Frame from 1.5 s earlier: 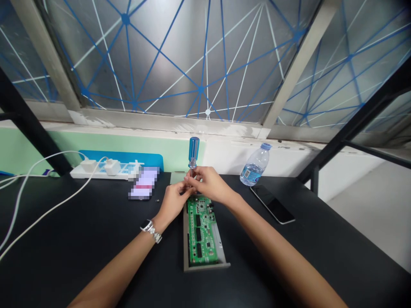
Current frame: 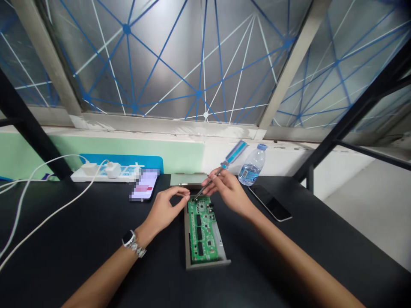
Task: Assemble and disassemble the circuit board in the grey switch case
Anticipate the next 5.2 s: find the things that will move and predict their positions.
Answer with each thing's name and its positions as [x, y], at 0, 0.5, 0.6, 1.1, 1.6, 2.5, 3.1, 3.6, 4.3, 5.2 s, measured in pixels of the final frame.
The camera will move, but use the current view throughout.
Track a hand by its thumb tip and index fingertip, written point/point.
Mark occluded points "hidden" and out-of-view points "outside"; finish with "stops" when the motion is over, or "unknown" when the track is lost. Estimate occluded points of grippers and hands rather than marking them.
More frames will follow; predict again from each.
blue-handled screwdriver: [221, 169] [227, 193] [228, 193] [225, 195] [227, 196] [231, 197] [235, 196] [241, 191] [251, 183] [200, 165]
grey switch case with green circuit board: [204, 230] [204, 230] [204, 230] [204, 230] [204, 230] [204, 230] [204, 230] [206, 231] [205, 244] [202, 230]
left hand: [189, 196]/[190, 194] [186, 208]/[188, 208] [186, 207]/[188, 209] [186, 206]/[187, 209] [184, 203]/[186, 205] [159, 198]/[159, 202] [167, 208]/[172, 206] [186, 233]/[191, 223] [208, 202]/[203, 206] [199, 191]/[202, 189]
right hand: [210, 175]/[210, 178] [215, 195]/[224, 195] [216, 195]/[224, 195] [214, 197]/[221, 194] [215, 194]/[218, 200] [219, 193]/[220, 202] [222, 190]/[224, 200] [230, 186]/[231, 196] [239, 179]/[238, 189] [195, 176]/[198, 181]

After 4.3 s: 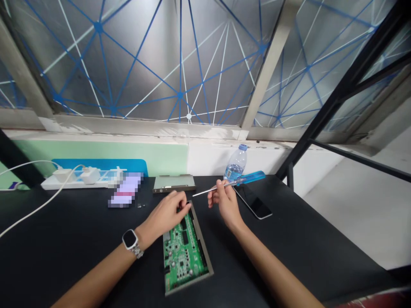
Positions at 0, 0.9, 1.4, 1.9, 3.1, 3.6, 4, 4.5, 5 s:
blue-handled screwdriver: [229, 184] [181, 167] stops
grey switch case with green circuit board: [184, 248] [181, 234] stops
left hand: [189, 205]/[183, 209] [179, 194]/[184, 191] [181, 195]/[183, 195] [181, 195]/[183, 195] [182, 195]/[183, 195] [174, 199]/[180, 197] [173, 197]/[181, 197] [181, 192]/[187, 185] [183, 191]/[188, 190]
right hand: [218, 180]/[218, 190] [176, 179]/[179, 184] [178, 180]/[179, 185] [178, 179]/[180, 185] [174, 169]/[186, 175] [174, 170]/[185, 174] [176, 170]/[179, 170] [178, 169]/[178, 172] [177, 179]/[182, 182]

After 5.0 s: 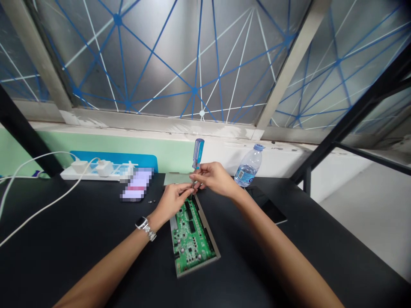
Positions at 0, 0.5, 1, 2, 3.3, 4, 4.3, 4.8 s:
blue-handled screwdriver: [196, 167] [196, 167] [195, 167] [194, 170] [197, 168] [192, 167] [202, 164] [222, 193]
left hand: [195, 189]/[199, 189] [195, 189]/[195, 189] [199, 191]/[199, 192] [199, 191]/[198, 195] [196, 192]/[197, 191] [198, 192]/[198, 191] [188, 192]/[190, 190] [177, 211]/[179, 210]
right hand: [190, 177]/[194, 180] [189, 177]/[189, 182] [187, 178]/[193, 178] [185, 181]/[188, 185] [190, 180]/[195, 182] [188, 182]/[192, 184] [195, 177]/[195, 180] [209, 195]/[217, 195]

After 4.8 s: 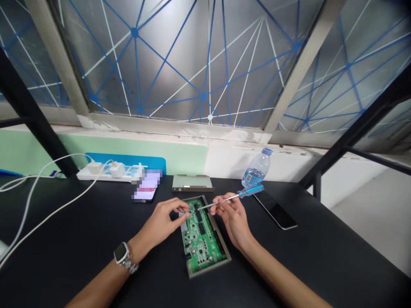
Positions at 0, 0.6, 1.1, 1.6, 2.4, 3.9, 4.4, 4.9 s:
blue-handled screwdriver: [233, 197] [232, 198] [232, 199] [229, 202] [234, 201] [196, 164] [197, 169] [198, 170]
left hand: [189, 213]/[191, 212] [190, 213]/[192, 216] [189, 211]/[190, 215] [189, 214]/[195, 214] [164, 201]/[164, 204] [193, 197]/[198, 192] [193, 196]/[198, 191] [193, 196]/[197, 194]
right hand: [221, 198]/[227, 199] [220, 199]/[227, 201] [219, 197]/[222, 202] [219, 196]/[221, 211] [220, 195]/[221, 206] [187, 175]/[189, 177] [189, 177]/[190, 181] [190, 178]/[190, 184]

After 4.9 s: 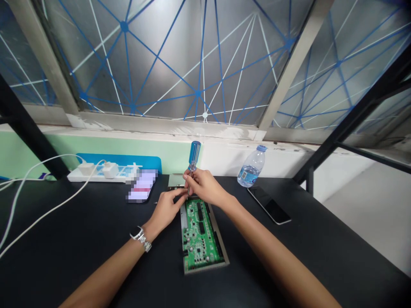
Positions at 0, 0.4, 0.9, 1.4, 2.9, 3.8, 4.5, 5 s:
right hand: [184, 177]/[185, 182] [184, 175]/[188, 174] [184, 169]/[198, 175] [186, 168]/[193, 174] [185, 179]/[186, 184] [188, 183]/[185, 182] [189, 181]/[190, 182] [188, 188]/[183, 185]

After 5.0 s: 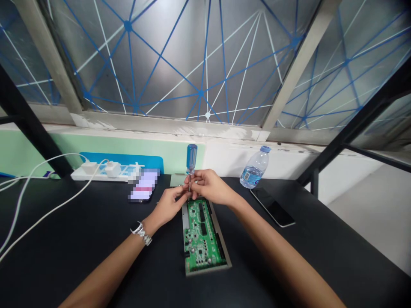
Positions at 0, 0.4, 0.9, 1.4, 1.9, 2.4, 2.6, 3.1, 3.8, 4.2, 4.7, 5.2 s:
blue-handled screwdriver: [190, 172] [192, 173] [191, 170] [194, 171] [195, 168] [204, 171] [207, 171] [228, 189] [227, 192] stops
left hand: [191, 194]/[194, 197] [195, 193]/[196, 198] [191, 193]/[192, 194] [196, 194]/[198, 192] [189, 196]/[191, 194] [186, 197]/[190, 198] [185, 197]/[189, 198] [188, 216]/[190, 208] [190, 212]/[191, 215] [187, 213]/[189, 216] [189, 211]/[191, 211] [189, 209]/[190, 211]
right hand: [191, 188]/[186, 185] [183, 186]/[185, 188] [190, 186]/[188, 185] [186, 186]/[191, 186] [189, 180]/[188, 184] [196, 180]/[195, 186] [199, 179]/[198, 185] [223, 187]/[224, 191] stops

